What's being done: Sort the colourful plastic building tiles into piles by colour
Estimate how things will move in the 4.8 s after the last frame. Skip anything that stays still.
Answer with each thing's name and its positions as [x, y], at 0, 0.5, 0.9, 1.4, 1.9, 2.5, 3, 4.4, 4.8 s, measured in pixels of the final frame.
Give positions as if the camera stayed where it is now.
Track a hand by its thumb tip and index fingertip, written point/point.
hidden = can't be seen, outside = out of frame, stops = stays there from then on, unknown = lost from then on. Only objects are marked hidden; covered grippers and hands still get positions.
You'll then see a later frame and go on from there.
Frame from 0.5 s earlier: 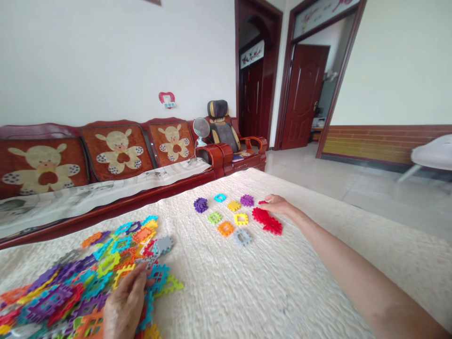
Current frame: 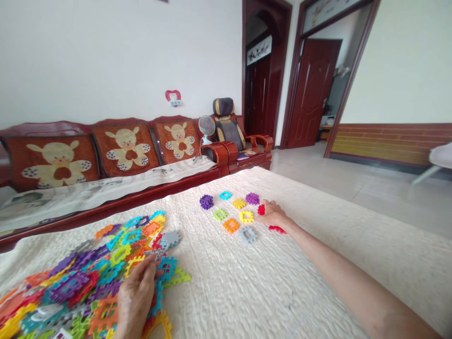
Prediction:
left hand: [155, 263]/[153, 256] [154, 261]/[155, 255] [159, 266]/[165, 254] [163, 272]/[171, 258] [161, 276]/[171, 260] [144, 281]/[152, 277] [133, 275]/[141, 265] [79, 303]/[93, 281] [99, 312]/[96, 292]
right hand: [258, 217]/[262, 205] [254, 215]/[257, 195] [196, 272]/[190, 253] [193, 269]/[187, 262] stops

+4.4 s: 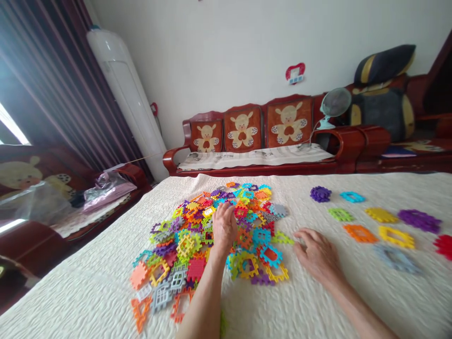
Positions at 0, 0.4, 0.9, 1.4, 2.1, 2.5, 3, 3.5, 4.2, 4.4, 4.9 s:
red open-centred tile: hidden hidden hidden hidden hidden hidden hidden hidden [209, 214] [216, 218] [229, 224]
left hand: [232, 214]/[236, 208] [236, 226]/[233, 215] [224, 229]/[230, 224] [223, 223]/[227, 223] [234, 223]/[237, 230] [197, 230]/[203, 229] [209, 234]/[217, 232] [200, 213]/[202, 207] [211, 217]/[213, 215] [220, 221]/[219, 219] [228, 220]/[231, 220]

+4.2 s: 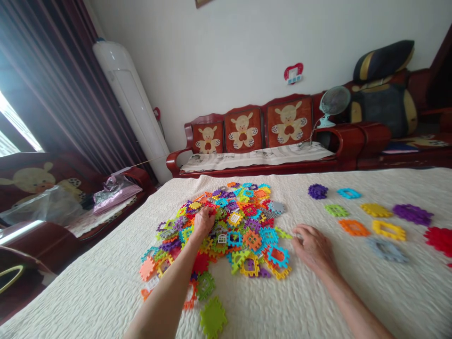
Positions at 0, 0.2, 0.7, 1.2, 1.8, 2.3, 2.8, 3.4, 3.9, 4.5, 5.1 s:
red open-centred tile: [210, 213] [217, 216] [230, 222] [254, 235] [262, 240] [266, 243] [264, 242] [269, 235] [270, 239] hidden hidden
solid red square tile: [201, 263] [201, 263] [201, 263] [201, 263] [201, 263] [201, 263] hidden hidden [265, 225] [276, 239] [279, 232]
left hand: [213, 216]/[214, 214] [221, 219]/[220, 217] [228, 217]/[231, 218] [250, 238]/[257, 233] [252, 244]/[262, 231] [252, 245]/[269, 237] [223, 243]/[228, 239] [214, 238]/[221, 226] [256, 226]/[264, 216] [253, 237]/[261, 227] [255, 240]/[263, 230]
right hand: [298, 237]/[293, 233] [298, 237]/[293, 233] [297, 237]/[293, 233] [269, 242]/[265, 228] [264, 247]/[262, 232] [266, 247]/[261, 231] [266, 244]/[264, 227] [271, 241]/[268, 228] [278, 234]/[275, 225] [277, 244]/[279, 231] [278, 241]/[280, 227]

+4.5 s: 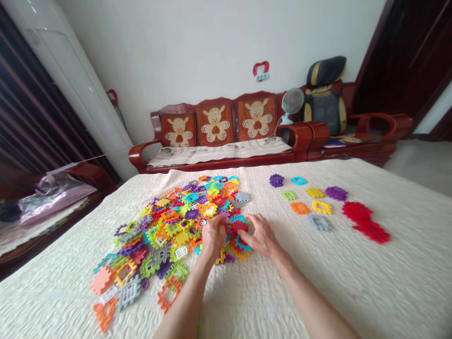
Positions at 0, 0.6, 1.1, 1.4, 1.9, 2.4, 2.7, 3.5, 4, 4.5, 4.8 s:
solid red square tile: [239, 226] [242, 219] [272, 210] [270, 211] [271, 211] [286, 217] [376, 231] [393, 234] [376, 213] [367, 209] [365, 208]
left hand: [221, 227]/[228, 217] [222, 229]/[230, 219] [262, 254]/[270, 258] [250, 241]/[255, 242] [262, 238]/[271, 243] [263, 238]/[269, 236] stops
right hand: [241, 230]/[243, 218] [242, 227]/[244, 215] [269, 216]/[275, 203] [268, 216]/[272, 204] [270, 217]/[273, 204] [288, 225]/[292, 208] [371, 239]/[385, 222] [391, 243]/[410, 229] [371, 222]/[391, 211] [360, 215]/[379, 204] [361, 219]/[380, 206]

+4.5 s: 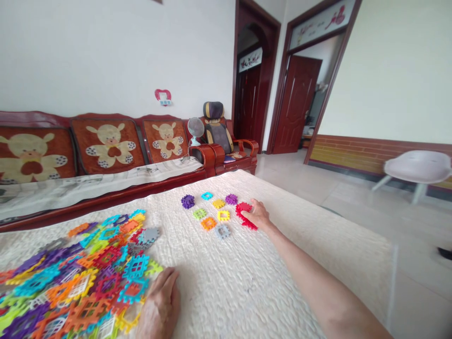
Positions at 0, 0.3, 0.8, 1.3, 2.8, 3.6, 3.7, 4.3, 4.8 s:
solid red square tile: [244, 207] [243, 207] [241, 207] [239, 206] [238, 209] [227, 222] stops
left hand: [173, 282]/[178, 272] [173, 283]/[178, 272] [172, 283]/[178, 272] [173, 282]/[178, 272] [172, 283]/[180, 272] [168, 287]/[175, 284] [163, 285]/[170, 282] [153, 303]/[159, 305] [110, 334]/[126, 323]
right hand: [243, 212]/[250, 200] [244, 215]/[251, 201] [238, 215]/[242, 201] [241, 215]/[239, 199] [239, 210]/[241, 197] [191, 268]/[187, 261] stops

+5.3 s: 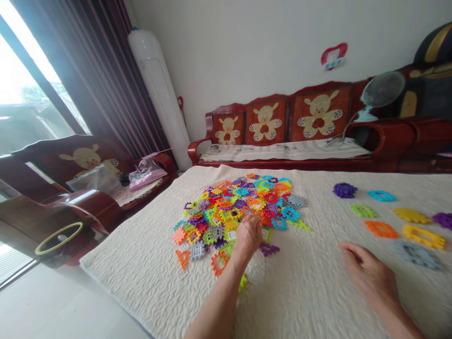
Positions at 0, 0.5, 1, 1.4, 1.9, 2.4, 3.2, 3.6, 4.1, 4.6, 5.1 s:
grey lattice tile: hidden hidden hidden hidden [215, 203] [244, 202] [280, 237] [280, 237] [279, 235] [283, 238] [300, 244]
left hand: [256, 223]/[263, 222] [243, 217]/[249, 214] [214, 201]/[209, 198] unknown

